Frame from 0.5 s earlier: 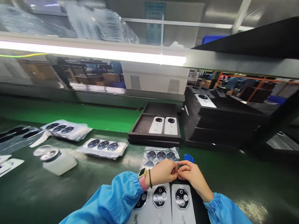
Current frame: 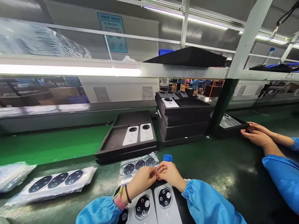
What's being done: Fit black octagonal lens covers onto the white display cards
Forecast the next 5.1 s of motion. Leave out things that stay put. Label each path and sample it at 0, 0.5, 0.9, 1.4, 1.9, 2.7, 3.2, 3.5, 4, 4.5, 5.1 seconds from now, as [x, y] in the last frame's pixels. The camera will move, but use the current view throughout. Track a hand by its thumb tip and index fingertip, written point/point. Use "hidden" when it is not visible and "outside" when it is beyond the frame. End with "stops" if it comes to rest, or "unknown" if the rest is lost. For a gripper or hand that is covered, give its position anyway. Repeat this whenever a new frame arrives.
left hand: [153, 176]/[154, 182] [157, 178]/[157, 177] [157, 171]/[156, 171] [156, 169]/[156, 170] [157, 180]/[155, 180] [157, 180]/[155, 181] [156, 174]/[153, 177] [156, 177]/[154, 180] [156, 177]/[154, 180] [157, 173]/[153, 178] [151, 170]/[148, 170]
right hand: [156, 178]/[156, 170] [156, 174]/[158, 168] [154, 171]/[158, 168] [153, 177]/[155, 177] [153, 179]/[158, 181] [152, 182]/[157, 183] [152, 179]/[157, 180] [152, 178]/[156, 181] [156, 177]/[156, 181] [157, 175]/[155, 179] [166, 179]/[164, 184]

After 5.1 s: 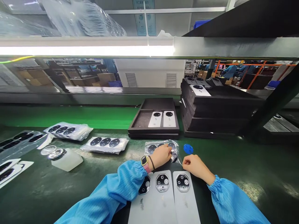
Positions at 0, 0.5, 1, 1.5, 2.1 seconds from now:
left hand: [171, 155]/[169, 154] [169, 150]/[166, 150] [177, 151]/[174, 149] [176, 152]/[175, 151] [167, 150]/[168, 146]
right hand: [186, 167]/[184, 171] [184, 160]/[181, 161] [181, 158]/[173, 156] [180, 158]/[174, 154] [181, 160]/[176, 158]

